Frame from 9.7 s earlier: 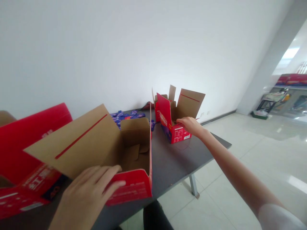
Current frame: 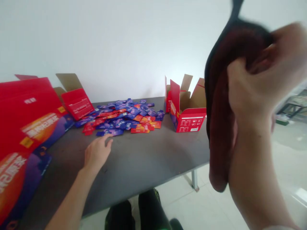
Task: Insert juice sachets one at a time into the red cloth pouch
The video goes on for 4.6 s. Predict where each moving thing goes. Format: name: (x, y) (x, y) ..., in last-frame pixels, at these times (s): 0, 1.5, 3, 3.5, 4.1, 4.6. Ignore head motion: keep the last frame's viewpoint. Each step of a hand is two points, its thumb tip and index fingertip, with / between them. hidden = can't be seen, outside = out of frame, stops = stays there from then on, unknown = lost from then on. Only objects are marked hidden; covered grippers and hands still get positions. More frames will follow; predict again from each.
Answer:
dark red cloth pouch: (225, 102) (195, 155) (177, 142) (147, 167) (144, 157) (148, 169)
red-orange juice sachet: (141, 130) (147, 132) (136, 151) (122, 163) (127, 162) (128, 149)
left hand: (112, 140)/(112, 136) (144, 137)/(145, 133) (133, 162)/(135, 149) (121, 179)/(133, 169) (127, 183)/(135, 173) (126, 184)/(135, 175)

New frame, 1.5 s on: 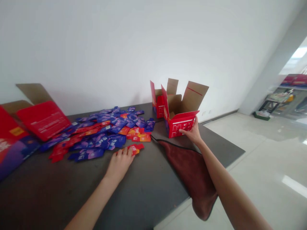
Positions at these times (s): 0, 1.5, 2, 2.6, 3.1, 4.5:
dark red cloth pouch: (192, 172) (169, 167) (132, 204) (130, 186) (133, 208) (128, 207)
red-orange juice sachet: (134, 149) (118, 181) (97, 206) (104, 203) (107, 182) (111, 178)
left hand: (130, 156)/(132, 149) (114, 197)/(118, 176) outside/(115, 208) outside/(117, 215) outside/(116, 220) outside/(119, 221)

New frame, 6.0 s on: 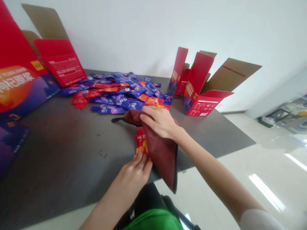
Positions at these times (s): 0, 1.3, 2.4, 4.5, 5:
dark red cloth pouch: (159, 144) (152, 144) (213, 109) hidden (210, 137)
red-orange juice sachet: (142, 144) (142, 152) (186, 125) stops
red-orange juice sachet: (163, 107) (163, 107) (163, 107) (156, 142) (148, 153)
left hand: (140, 167)/(150, 159) (143, 169)/(151, 160) (156, 151)/(152, 130) (150, 147)/(152, 138) (150, 169)/(150, 158)
right hand: (140, 118)/(140, 121) (128, 129)/(130, 129) (242, 85)/(226, 89) unknown

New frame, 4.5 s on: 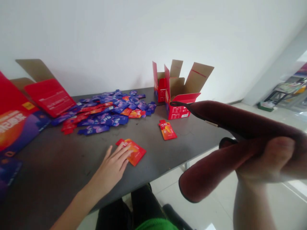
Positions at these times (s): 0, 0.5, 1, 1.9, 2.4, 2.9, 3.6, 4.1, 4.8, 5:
dark red cloth pouch: hidden (156, 142) (128, 178) (132, 160) (142, 162) (143, 164) (143, 164) (145, 157) (144, 160) (138, 147)
red-orange juice sachet: (132, 152) (124, 164) (109, 154) (119, 159) (123, 160) (127, 141) (125, 148) (124, 154) (125, 158) (125, 153)
left hand: (129, 157)/(133, 149) (129, 179)/(131, 168) (105, 203)/(117, 189) (115, 178)/(130, 172) (125, 175)/(135, 167) (129, 172)/(137, 166) (129, 171)/(137, 164) (125, 173)/(134, 167) (129, 172)/(135, 166) (128, 172)/(135, 169)

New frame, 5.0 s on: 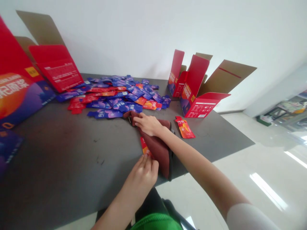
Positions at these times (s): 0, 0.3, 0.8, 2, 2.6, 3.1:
dark red cloth pouch: (156, 142) (168, 162) (161, 148) (159, 158) (158, 149) (150, 139)
red-orange juice sachet: (145, 147) (148, 152) (146, 147) hidden (140, 142) (138, 143)
left hand: (148, 168)/(154, 166) (148, 169)/(154, 163) (145, 166)/(153, 165) (139, 163)/(146, 162) stops
right hand: (136, 124)/(135, 124) (146, 138)/(144, 139) (138, 127)/(137, 127) (132, 142)/(130, 142) (137, 122)/(135, 122) (131, 120)/(130, 119)

